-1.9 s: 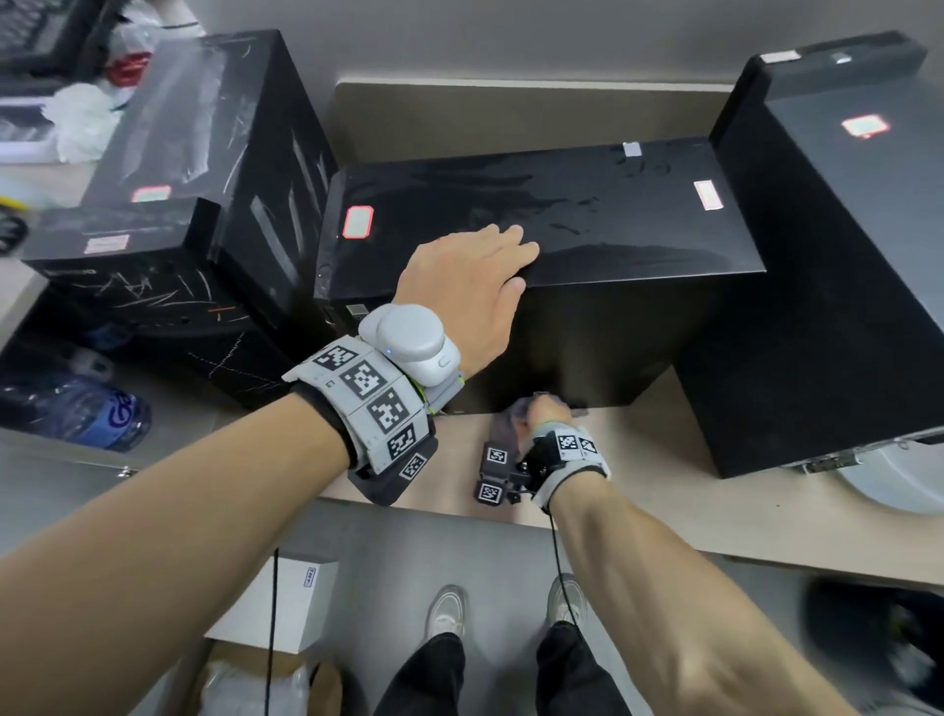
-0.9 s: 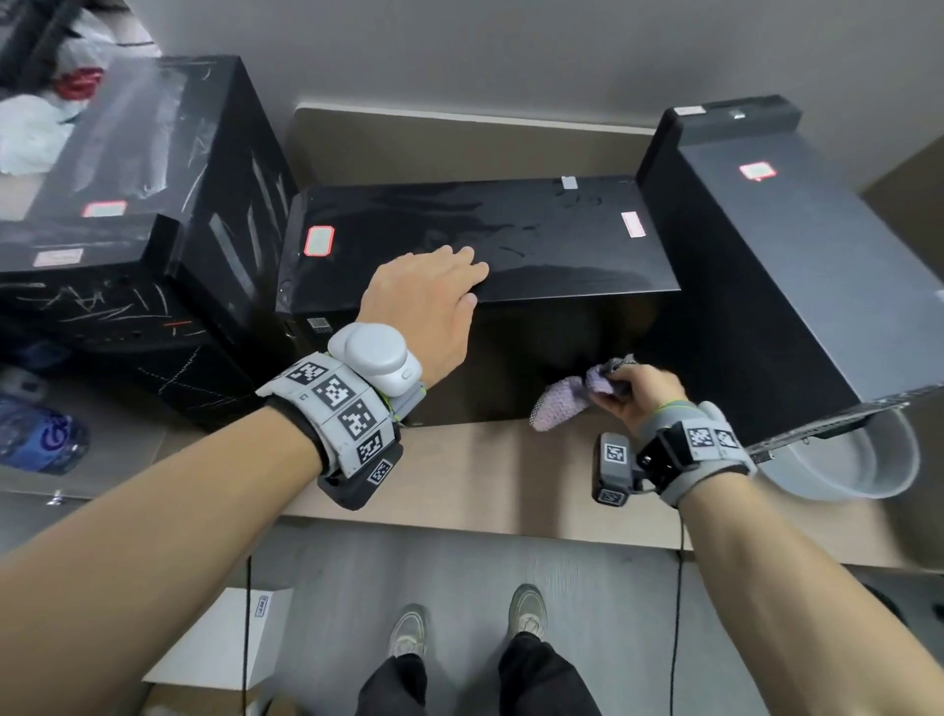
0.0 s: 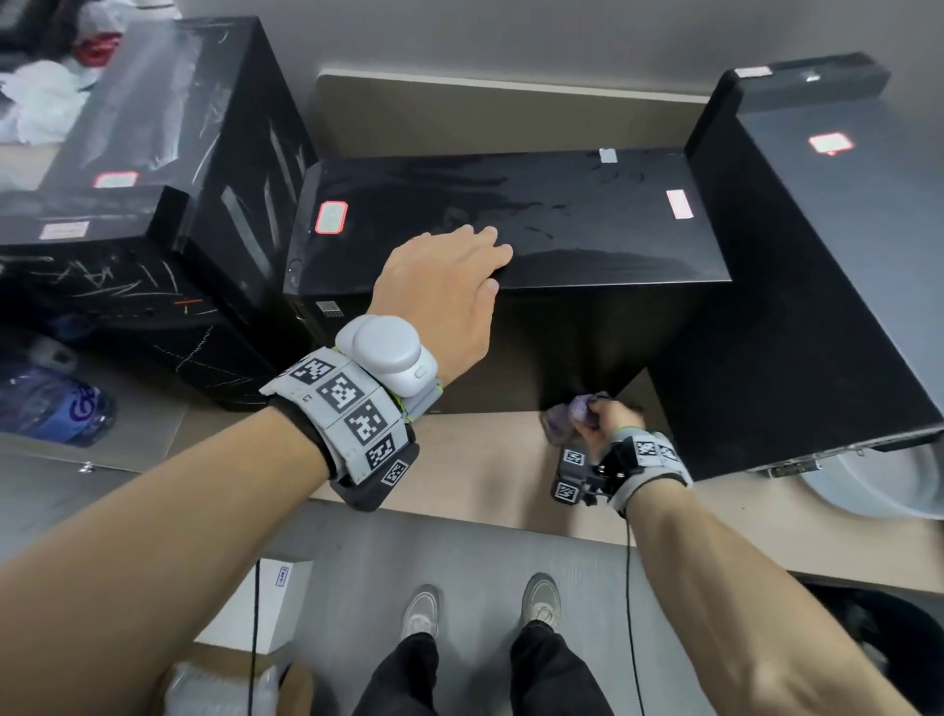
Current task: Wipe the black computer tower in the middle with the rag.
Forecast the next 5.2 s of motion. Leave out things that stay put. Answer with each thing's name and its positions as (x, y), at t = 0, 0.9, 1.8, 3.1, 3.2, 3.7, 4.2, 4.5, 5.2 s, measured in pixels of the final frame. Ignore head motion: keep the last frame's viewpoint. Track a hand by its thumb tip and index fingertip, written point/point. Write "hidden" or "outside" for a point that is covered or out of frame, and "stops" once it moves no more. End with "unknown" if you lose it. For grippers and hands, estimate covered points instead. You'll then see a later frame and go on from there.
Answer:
purple rag: (571, 415) (431, 425) (429, 346) (507, 265) (548, 268) (604, 333) (578, 409) (509, 410) (571, 321)
left hand: (485, 285)/(500, 256) (301, 278)/(320, 258) (281, 289)/(329, 253) (299, 269)/(311, 261) (303, 271)/(314, 260) (383, 272)/(389, 242) (435, 287)/(410, 261) (438, 286)/(409, 264) (367, 217)/(367, 202)
right hand: (588, 407)/(591, 403) (455, 410)/(456, 408) (468, 327)/(456, 319) (523, 312)/(513, 257) (568, 304)/(562, 259) (609, 341)/(631, 319) (589, 380)/(593, 386) (537, 373)/(531, 379) (592, 305)/(609, 296)

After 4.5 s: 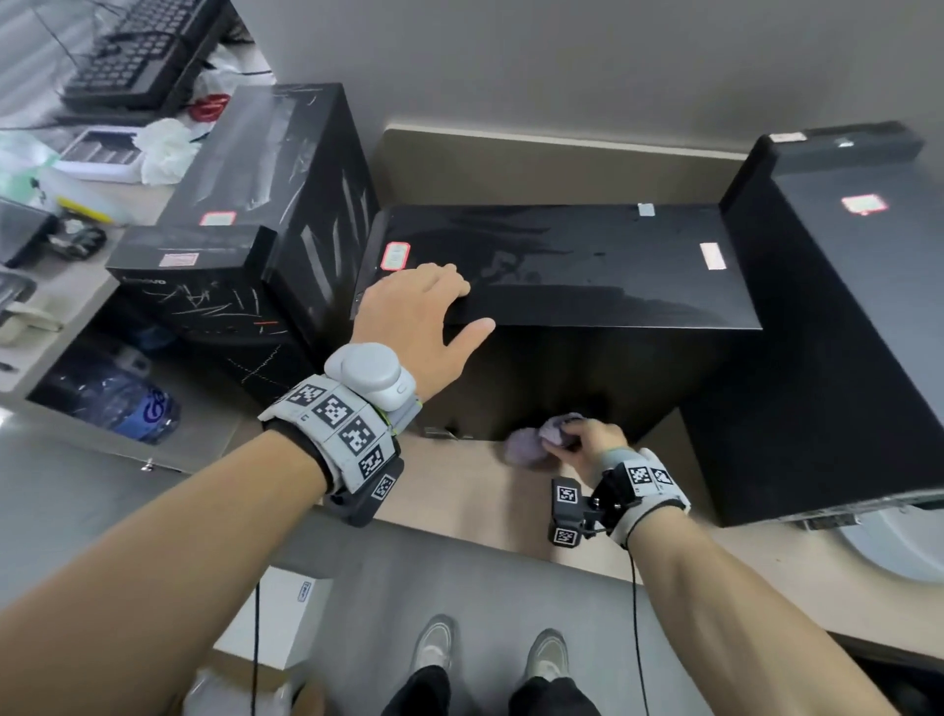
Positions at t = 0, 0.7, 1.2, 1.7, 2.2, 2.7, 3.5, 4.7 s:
glossy black computer tower: (553, 317) (553, 317) (540, 327) (512, 302) (473, 300) (462, 302) (462, 298) (448, 304)
purple rag: (540, 440) (606, 359) (573, 349) (586, 285) (551, 252) (554, 202) (506, 131) (513, 291)
left hand: (486, 320)/(460, 300) (427, 258)/(427, 245) (419, 231)/(410, 201) (397, 266)/(363, 237) (404, 298)/(369, 275) (386, 296)/(357, 289) (386, 297)/(360, 278) (378, 291)/(359, 293)
right hand: (570, 406)/(563, 411) (626, 345)/(642, 338) (586, 324)/(604, 327) (582, 244)/(610, 252) (544, 250)/(536, 219) (567, 183)/(560, 155) (516, 159)/(512, 164) (484, 307)/(503, 279)

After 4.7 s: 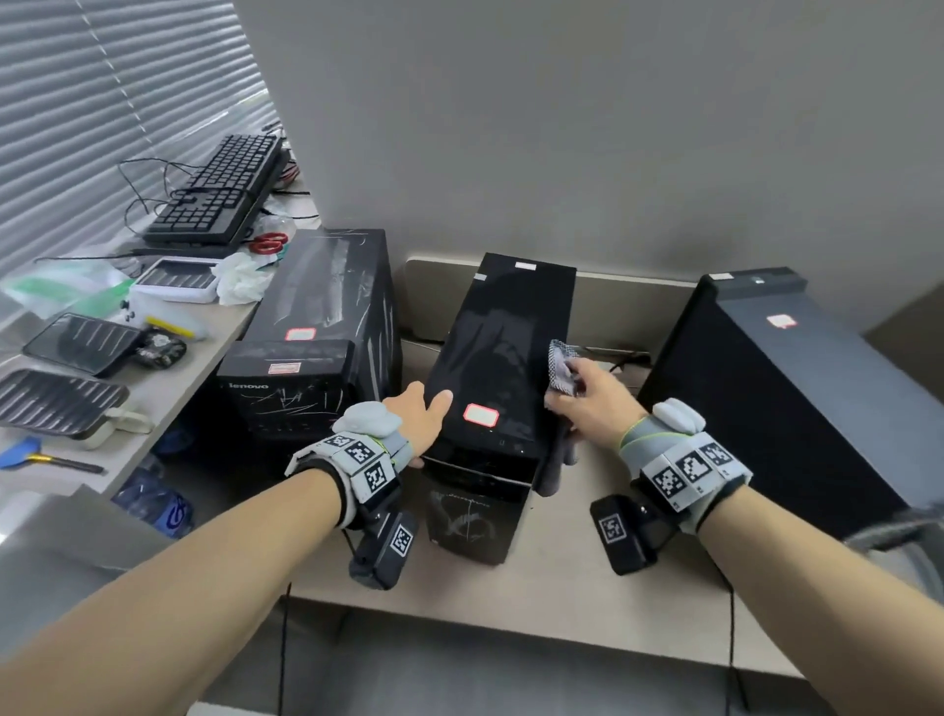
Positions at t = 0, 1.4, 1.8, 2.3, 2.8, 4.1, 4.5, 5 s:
glossy black computer tower: (499, 399) (536, 404) stops
purple rag: (561, 387) (617, 484) (516, 519) (500, 525) (579, 503) (561, 542) (559, 524) (564, 544)
left hand: (447, 389)/(419, 392) (510, 415)/(509, 381) (506, 418)/(515, 396) (506, 421)/(513, 400) (504, 419)/(512, 401) (531, 469)/(512, 399) (529, 461)/(513, 399) (527, 472)/(513, 399)
right hand: (542, 400)/(548, 378) (607, 501)/(617, 489) (530, 494)/(527, 485) (510, 490)/(504, 486) (584, 482)/(581, 484) (568, 495)/(570, 487) (570, 486)/(567, 484) (578, 481)/(576, 479)

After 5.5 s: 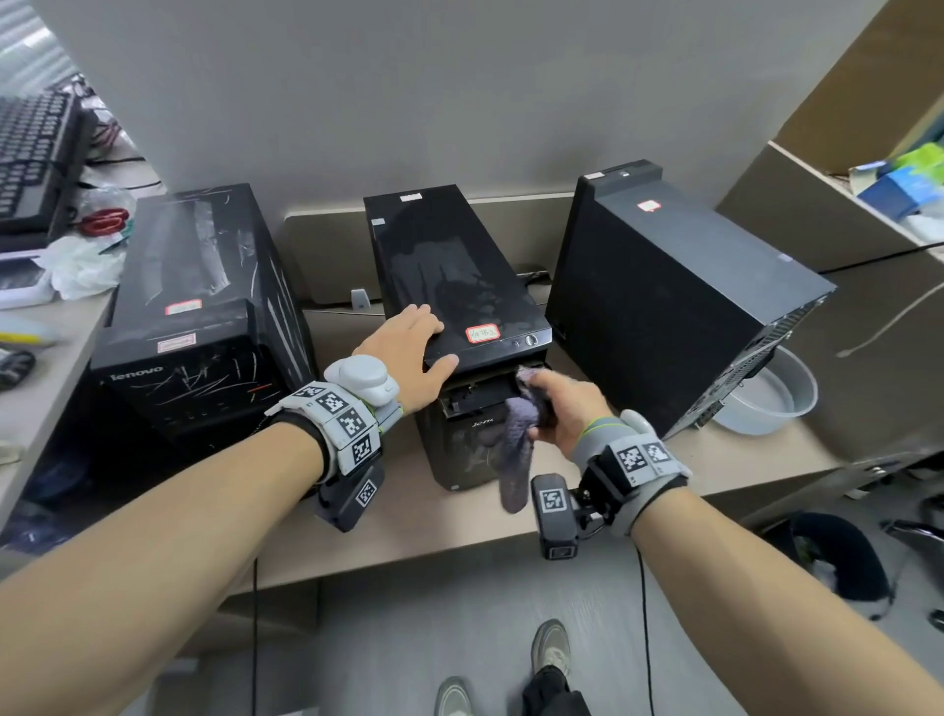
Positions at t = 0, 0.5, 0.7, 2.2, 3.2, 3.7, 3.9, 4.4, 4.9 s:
purple rag: (518, 440) (455, 452) (531, 421) (511, 412) (486, 449) (486, 458) (435, 447) (444, 472) (480, 459)
left hand: (451, 353)/(438, 322) (450, 350)/(436, 325) (449, 352)/(437, 325) (464, 378)/(437, 325) (460, 354)/(437, 324) stops
right hand: (517, 377)/(523, 381) (462, 388)/(467, 392) (533, 372)/(533, 378) (513, 391)/(521, 395) (495, 417)/(495, 415) (488, 437)/(489, 432) (445, 431)/(444, 428) (453, 448)/(458, 445) (494, 428)/(496, 420)

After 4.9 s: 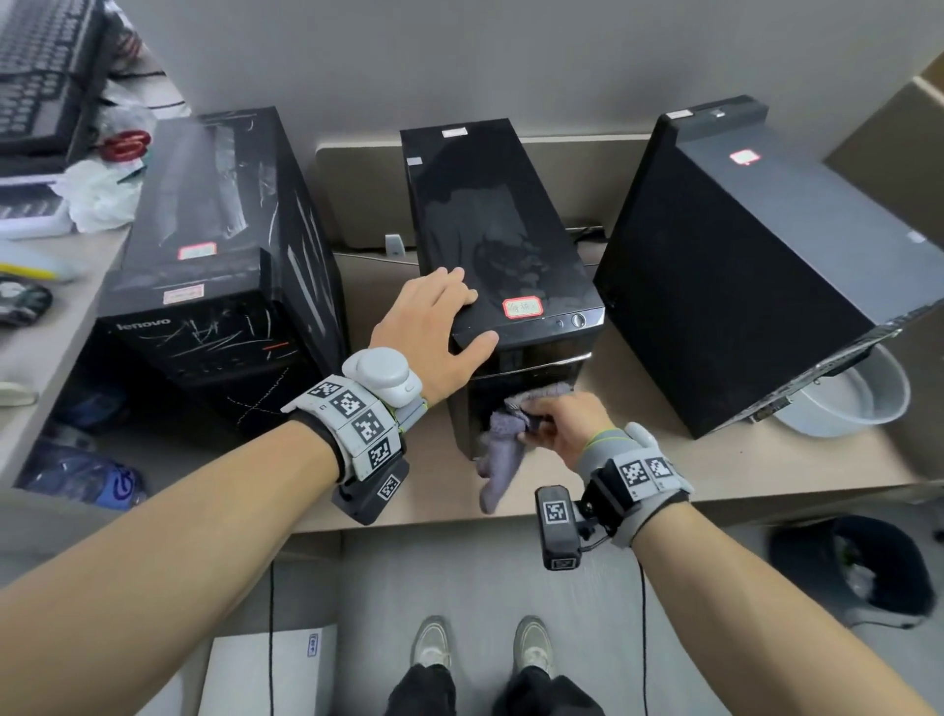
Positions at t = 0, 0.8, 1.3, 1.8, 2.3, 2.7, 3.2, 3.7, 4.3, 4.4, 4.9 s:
purple rag: (506, 441) (458, 445) (517, 481) (525, 433) (480, 475) (509, 487) (486, 489) (482, 436) (518, 445) (531, 432) (560, 415)
right hand: (525, 409)/(528, 401) (477, 426)/(473, 424) (534, 434)/(535, 434) (543, 418)/(549, 411) (494, 468)/(492, 458) (534, 454)/(537, 447) (526, 456)/(525, 444) (515, 407)/(518, 399) (542, 411)/(544, 405) (554, 398)/(557, 388) (587, 383)/(590, 373)

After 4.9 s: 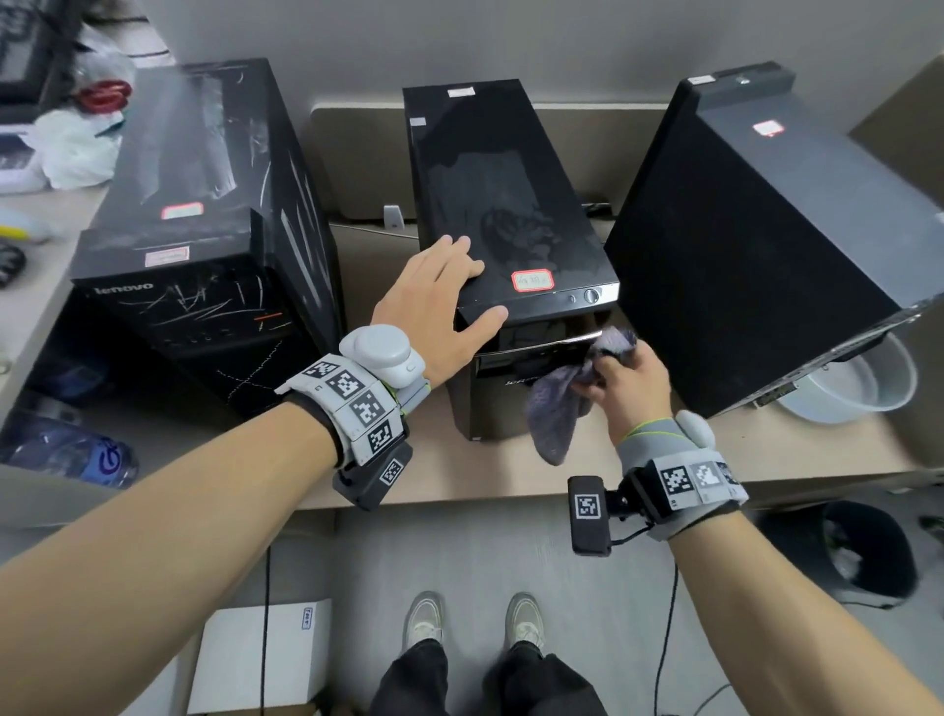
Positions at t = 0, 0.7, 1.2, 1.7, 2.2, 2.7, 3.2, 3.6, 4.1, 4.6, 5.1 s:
glossy black computer tower: (506, 255) (506, 255) (506, 255) (506, 255) (506, 255) (492, 262) (506, 246) (528, 220) (526, 237) (515, 243) (515, 243)
purple rag: (565, 396) (529, 448) (426, 452) (428, 377) (511, 376) (536, 379) (590, 342) (665, 272) (686, 168) (641, 180) (603, 219)
left hand: (499, 306)/(477, 267) (494, 309)/(471, 268) (433, 286)/(476, 257) (410, 289)/(476, 256) (441, 239)/(467, 234) (443, 153)/(423, 141) (449, 108)/(414, 115) (447, 116)/(398, 110) (417, 181)/(354, 162) (419, 191)/(360, 181) (418, 192)/(359, 184)
right hand: (595, 363)/(598, 352) (530, 433)/(532, 424) (466, 444)/(456, 431) (468, 381)/(456, 361) (556, 345)/(546, 314) (548, 287)/(567, 320) (604, 248)/(630, 276) (671, 192)/(688, 208) (667, 159)/(675, 174) (645, 198)/(644, 201) (637, 225)/(620, 211)

